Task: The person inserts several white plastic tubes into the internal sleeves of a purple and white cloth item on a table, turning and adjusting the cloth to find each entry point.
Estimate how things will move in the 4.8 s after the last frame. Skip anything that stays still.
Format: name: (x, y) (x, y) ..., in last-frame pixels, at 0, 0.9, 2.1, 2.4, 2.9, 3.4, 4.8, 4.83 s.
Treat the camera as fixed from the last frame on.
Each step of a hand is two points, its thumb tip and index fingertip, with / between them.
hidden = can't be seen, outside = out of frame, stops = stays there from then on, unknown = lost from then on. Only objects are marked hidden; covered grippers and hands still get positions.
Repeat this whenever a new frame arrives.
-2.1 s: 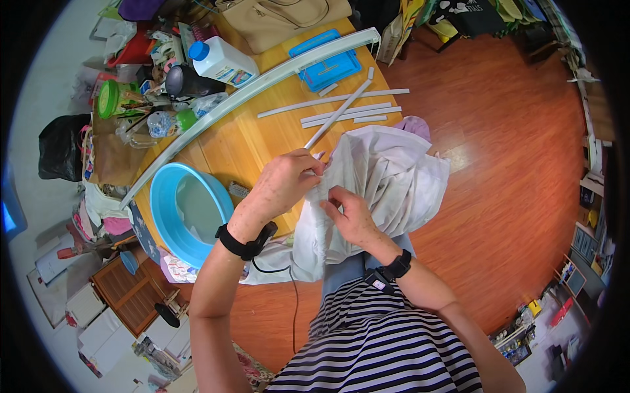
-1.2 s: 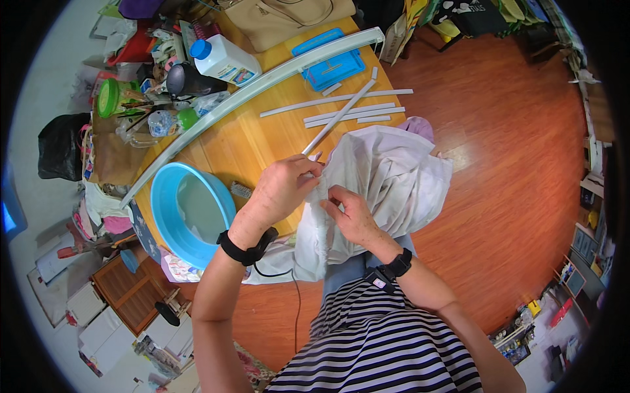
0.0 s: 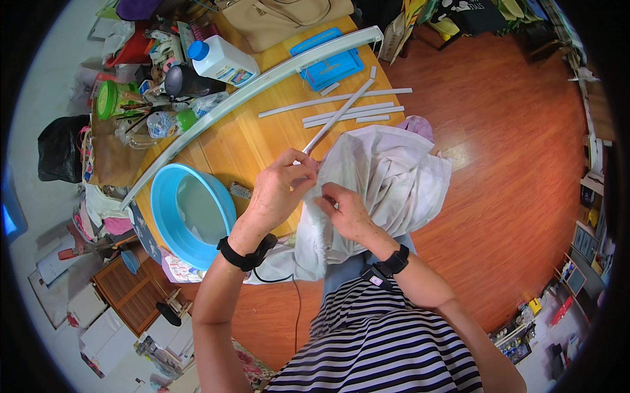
purple and white printed cloth: (368, 187) (367, 185) (365, 193) (351, 221) (351, 209) (349, 220) (308, 256) (306, 259)
left hand: (311, 181)/(314, 176) (307, 183)/(310, 178) (316, 191)/(310, 186) (325, 191)/(318, 183) (332, 208)/(313, 199) (344, 218)/(341, 219) (358, 249)/(350, 243) (354, 249)/(347, 244)
right hand: (318, 201)/(325, 199) (317, 205)/(321, 201) (314, 205)/(315, 201) (331, 190)/(336, 187) (358, 157)/(354, 156) (367, 140)/(365, 141) (348, 223)/(325, 218) (350, 229)/(329, 225)

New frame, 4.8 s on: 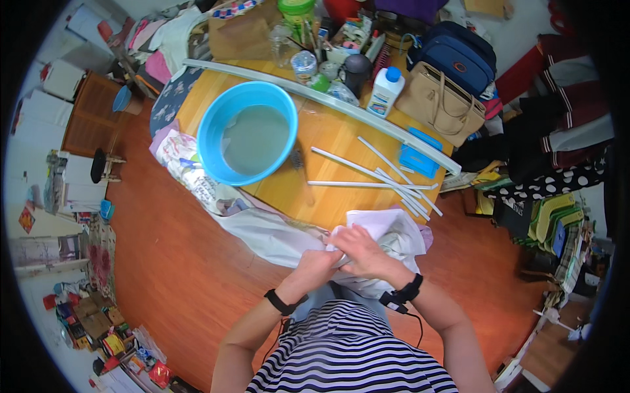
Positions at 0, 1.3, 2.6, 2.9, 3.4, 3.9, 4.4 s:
purple and white printed cloth: (300, 243) (237, 239) (239, 198) (206, 196) (197, 197) (184, 187) (187, 191)
left hand: (335, 267)/(335, 259) (228, 231)/(217, 216) (196, 153)/(197, 152) (185, 159)/(190, 161) (174, 178)/(175, 168) (159, 189)/(167, 179) (167, 198)/(172, 193)
right hand: (350, 251)/(343, 237) (247, 232)/(244, 218) (293, 211)/(300, 193) (218, 208)/(210, 185) (194, 194)/(188, 180) (186, 202)/(179, 200) (182, 204)/(187, 196)

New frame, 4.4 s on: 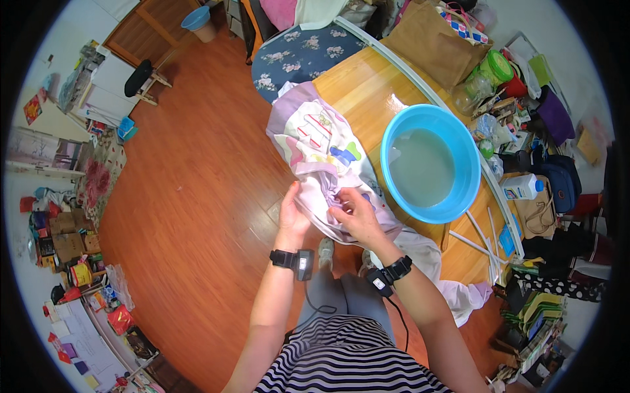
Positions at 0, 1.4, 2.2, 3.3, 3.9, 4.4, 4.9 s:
purple and white printed cloth: (340, 192) (340, 192) (350, 195) (362, 162) (354, 164) stops
left hand: (294, 183)/(301, 179) (336, 189)/(338, 178) (328, 215)/(327, 209) (353, 164)/(357, 156) (351, 157)/(354, 162) (352, 159)/(356, 152) (353, 163)/(353, 154)
right hand: (333, 208)/(341, 199) (346, 236)/(350, 230) (375, 206)/(376, 196) (378, 170)/(374, 166) (364, 172)/(360, 174) (370, 170)/(362, 173) (372, 162)/(365, 168)

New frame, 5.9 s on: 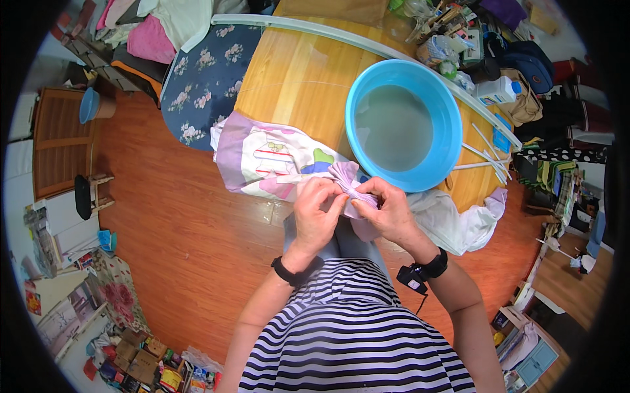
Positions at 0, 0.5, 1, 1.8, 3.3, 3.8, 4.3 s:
purple and white printed cloth: (346, 187) (350, 185) (347, 190) (352, 200) (355, 199) (354, 201) (350, 198)
left hand: (345, 197)/(340, 193) (342, 196)/(339, 196) (344, 209)/(340, 207) (356, 209)/(356, 193) (353, 208)/(346, 199) (346, 210)/(342, 202) (327, 215)/(327, 190)
right hand: (355, 203)/(358, 195) (362, 206)/(362, 201) (360, 220)/(357, 213) (364, 206)/(362, 201) (373, 189)/(363, 201) (372, 194)/(368, 209) (366, 216)/(367, 203)

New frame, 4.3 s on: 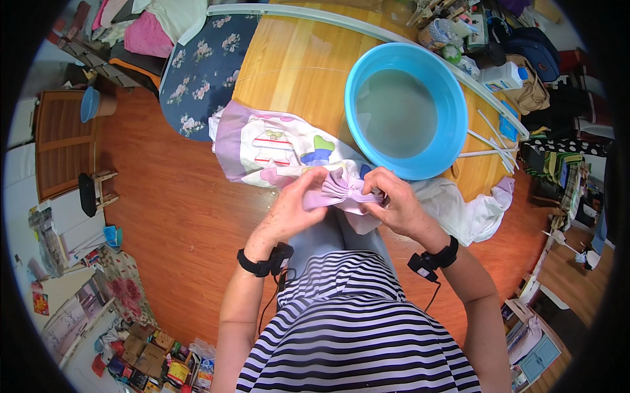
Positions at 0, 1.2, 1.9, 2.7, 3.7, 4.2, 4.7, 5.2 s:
purple and white printed cloth: (349, 187) (339, 182) (339, 179) (358, 180) (348, 196) (354, 193) (353, 178) (352, 174)
left hand: (326, 205)/(326, 179) (314, 191)/(319, 186) (302, 191)/(303, 181) (330, 195)/(316, 185) (347, 207)/(334, 190) (348, 193)/(347, 186) (360, 179)/(354, 180) (350, 187)/(347, 182)
right hand: (367, 205)/(368, 192) (359, 169)/(348, 174) (355, 199)/(356, 186) (385, 192)/(381, 184) (355, 177)/(349, 172) (351, 174)/(345, 170) (351, 148)/(349, 157) (352, 153)/(344, 159)

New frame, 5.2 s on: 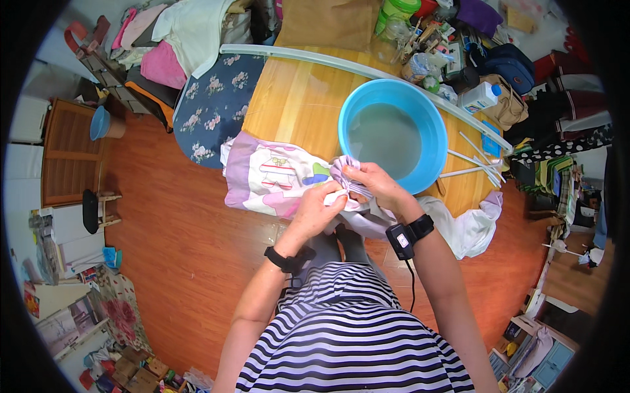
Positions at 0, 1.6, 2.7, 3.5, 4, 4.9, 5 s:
purple and white printed cloth: (346, 189) (378, 211) (397, 221) (361, 208) (340, 199) (322, 178) (322, 178)
left hand: (345, 199)/(342, 196) (328, 228)/(326, 226) (342, 212)/(327, 208) (295, 214)/(263, 208) (254, 210)/(244, 209) (235, 152)/(244, 155) (235, 153)/(241, 152)
right hand: (346, 171)/(339, 177) (440, 230)/(445, 220) (457, 248)/(455, 244) (449, 227)/(447, 212) (358, 211)/(353, 202) (361, 206)/(358, 199) (355, 211)/(352, 202)

